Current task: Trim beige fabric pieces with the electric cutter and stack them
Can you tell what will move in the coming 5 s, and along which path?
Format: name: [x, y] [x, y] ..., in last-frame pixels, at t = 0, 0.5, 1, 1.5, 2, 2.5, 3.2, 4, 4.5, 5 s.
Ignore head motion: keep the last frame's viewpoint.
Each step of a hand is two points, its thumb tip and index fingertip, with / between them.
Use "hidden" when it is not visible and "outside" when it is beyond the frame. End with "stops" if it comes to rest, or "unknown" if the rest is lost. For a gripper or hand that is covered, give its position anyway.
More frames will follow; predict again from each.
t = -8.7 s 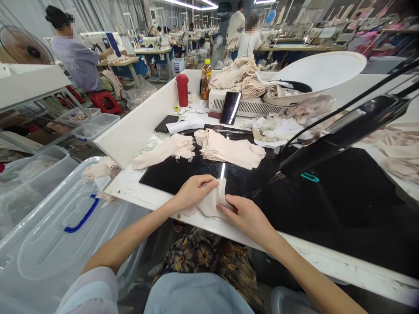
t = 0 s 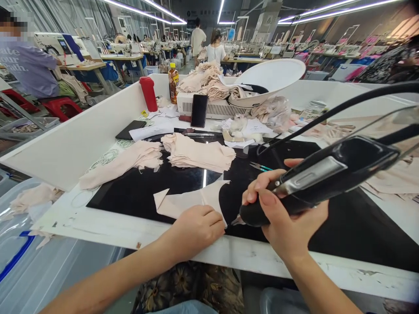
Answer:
beige fabric piece: [196, 201] [196, 200] [196, 198] [194, 197] [194, 196] [194, 197] [194, 197] [194, 196] [196, 197] [191, 216]
black electric cutter: [318, 181] [318, 181] [320, 183] [321, 183] [320, 183] [319, 182] [317, 182] [311, 179] [306, 183] [334, 156]
left hand: [227, 228]/[220, 229] [226, 222]/[223, 227] [226, 218]/[223, 222] [222, 220]/[218, 218] [222, 212]/[217, 215] [222, 215]/[218, 221] [225, 219]/[220, 222] [225, 219]/[220, 221] [222, 220]/[224, 219] [211, 242]/[215, 237]
right hand: [254, 187]/[287, 165] [257, 189]/[286, 167] [256, 191]/[286, 168] [255, 192]/[286, 168] [256, 190]/[286, 167] [255, 190]/[284, 167] [254, 190]/[284, 168] [253, 183]/[283, 165] [250, 188]/[280, 166] [272, 161]/[305, 150]

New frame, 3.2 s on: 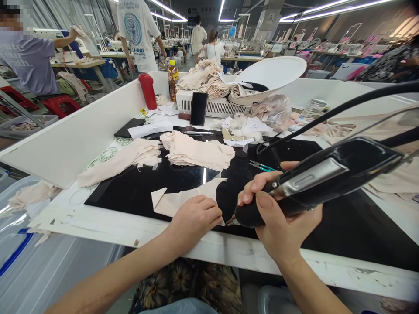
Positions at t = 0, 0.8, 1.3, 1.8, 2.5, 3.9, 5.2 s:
beige fabric piece: [193, 195] [193, 195] [194, 196] [190, 214] [187, 220] stops
black electric cutter: [317, 181] [312, 178] [303, 182] [329, 157] [313, 160] [308, 156] [310, 162]
left hand: [224, 218]/[218, 221] [224, 218]/[219, 220] [221, 219]/[223, 218] [209, 241]/[213, 236] [229, 205]/[235, 204] [224, 215]/[231, 209] [223, 214]/[231, 208]
right hand: [253, 189]/[284, 167] [252, 182]/[283, 164] [248, 187]/[279, 165] [272, 160]/[305, 149] [262, 163]/[293, 158] [260, 162]/[288, 152] [260, 167]/[292, 151]

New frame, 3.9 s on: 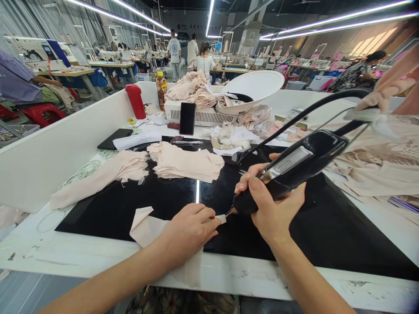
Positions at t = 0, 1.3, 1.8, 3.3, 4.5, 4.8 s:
black electric cutter: [291, 171] [293, 177] [296, 178] [295, 178] [286, 177] [290, 185]
left hand: [215, 230]/[222, 223] [214, 229]/[222, 222] [210, 232]/[218, 226] [206, 234]/[218, 233] [207, 234]/[216, 233] [210, 237]/[215, 236]
right hand: [245, 177]/[272, 166] [246, 182]/[275, 165] [246, 184]/[276, 166] [246, 180]/[277, 168] [243, 179]/[269, 168] [240, 190]/[269, 172]

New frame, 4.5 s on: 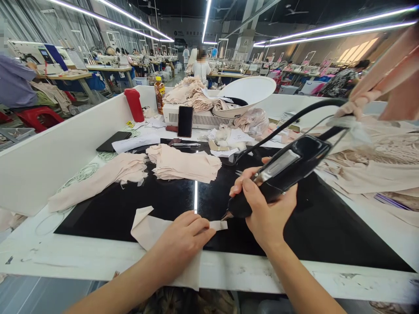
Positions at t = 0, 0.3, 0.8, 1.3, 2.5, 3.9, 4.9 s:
beige fabric piece: [173, 237] [172, 238] [173, 238] [172, 238] [180, 220] stops
black electric cutter: [279, 175] [283, 182] [289, 182] [284, 183] [303, 206] [303, 203] [307, 205]
left hand: [206, 233]/[215, 233] [209, 236]/[215, 235] [206, 235]/[215, 235] [203, 236]/[212, 230] [211, 263]/[213, 229] [201, 258]/[205, 234] [204, 256]/[208, 237]
right hand: [240, 178]/[263, 167] [237, 189]/[264, 171] [245, 184]/[271, 168] [242, 187]/[266, 172] [242, 205]/[278, 191] stops

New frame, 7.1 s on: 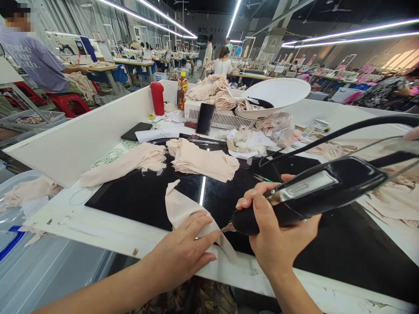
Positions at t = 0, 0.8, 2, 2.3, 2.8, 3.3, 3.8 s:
black electric cutter: [308, 194] [298, 188] [275, 175] [286, 174] [313, 190] [317, 203] [303, 198]
left hand: [214, 256]/[221, 235] [217, 261]/[219, 233] [217, 265]/[218, 232] [185, 223]/[198, 223] [197, 224]/[196, 216] [197, 219]/[193, 211] [195, 215]/[187, 209]
right hand: [251, 189]/[287, 179] [243, 186]/[280, 175] [235, 173]/[261, 165] [244, 171]/[270, 163] [260, 185]/[289, 174] [257, 204]/[286, 186] [246, 197]/[275, 182]

